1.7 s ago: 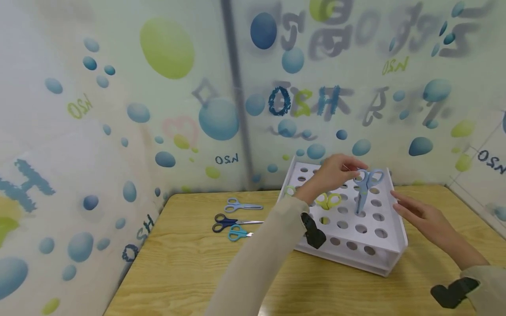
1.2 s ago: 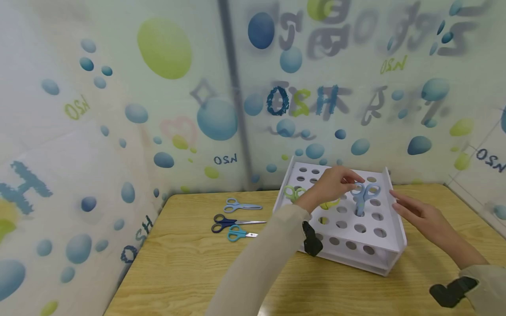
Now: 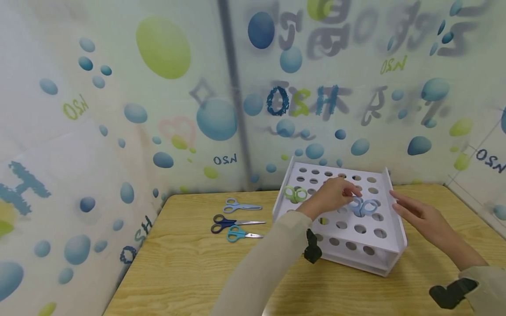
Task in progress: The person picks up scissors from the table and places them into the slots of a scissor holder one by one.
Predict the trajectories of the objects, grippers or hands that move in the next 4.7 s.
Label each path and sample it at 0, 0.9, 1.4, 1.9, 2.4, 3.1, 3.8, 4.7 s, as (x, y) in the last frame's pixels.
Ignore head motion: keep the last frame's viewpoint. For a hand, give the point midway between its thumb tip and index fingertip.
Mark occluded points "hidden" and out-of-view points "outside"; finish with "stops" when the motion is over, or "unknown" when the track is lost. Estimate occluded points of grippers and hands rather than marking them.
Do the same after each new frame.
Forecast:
left hand: (353, 199) (340, 179) (310, 171) (271, 167) (239, 175) (223, 199) (218, 226) (226, 237)

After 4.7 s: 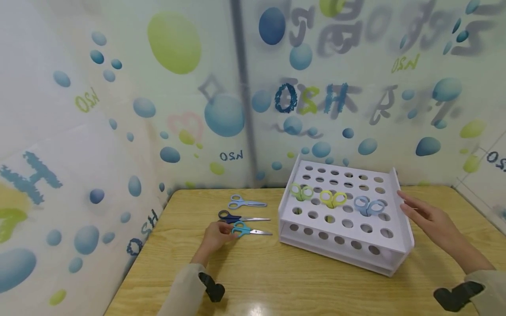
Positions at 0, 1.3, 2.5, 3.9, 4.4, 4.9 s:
turquoise-handled scissors: (248, 231) (248, 230) (246, 226) (257, 216) (261, 194) (281, 183)
left hand: (231, 232) (232, 234) (228, 225) (243, 203) (245, 179) (263, 166)

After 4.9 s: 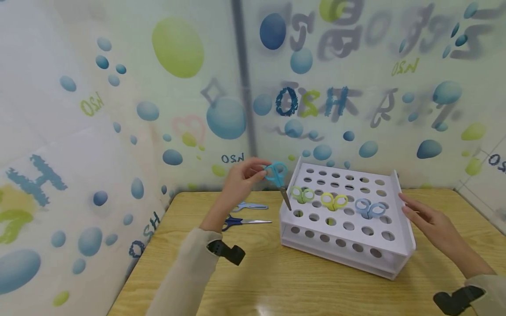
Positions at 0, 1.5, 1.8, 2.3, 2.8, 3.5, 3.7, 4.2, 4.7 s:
turquoise-handled scissors: (281, 185) (295, 206) (296, 207) (297, 208) (300, 211) stops
left hand: (264, 168) (284, 194) (285, 196) (287, 197) (292, 201) (289, 203) (288, 203) (282, 198) (256, 196)

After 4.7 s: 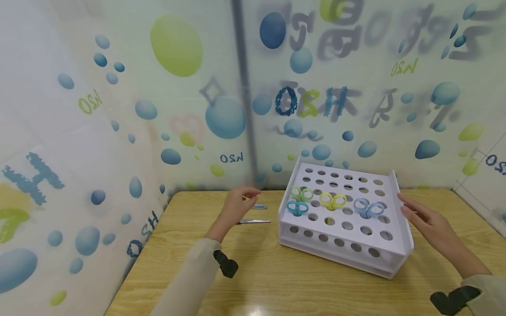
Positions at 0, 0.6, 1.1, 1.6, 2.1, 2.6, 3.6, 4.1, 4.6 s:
navy-handled scissors: (241, 221) (241, 221) (241, 221) (239, 221) (239, 220) (239, 220) (240, 218) (247, 214) (251, 214)
left hand: (255, 195) (225, 204) (215, 216) (215, 224) (217, 226) (217, 226) (218, 219) (224, 209) (232, 205)

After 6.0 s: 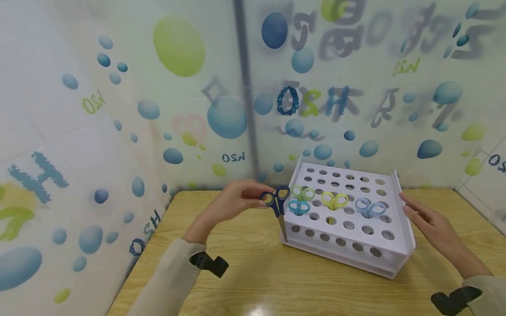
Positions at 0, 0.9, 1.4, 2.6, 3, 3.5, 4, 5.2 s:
navy-handled scissors: (280, 213) (306, 192) (321, 190) (330, 211) stops
left hand: (265, 198) (290, 173) (305, 170) (320, 196) (322, 200) (324, 200) (326, 198) (284, 183)

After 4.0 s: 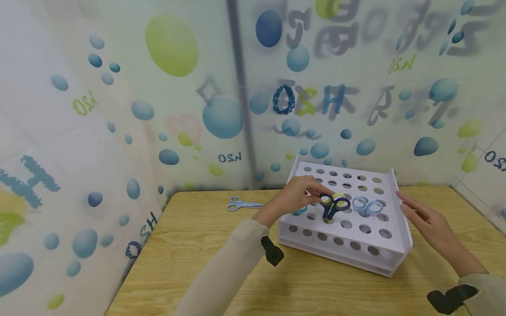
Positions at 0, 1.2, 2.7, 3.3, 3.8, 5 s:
left hand: (323, 198) (281, 182) (220, 205) (222, 209) (225, 210) (228, 209)

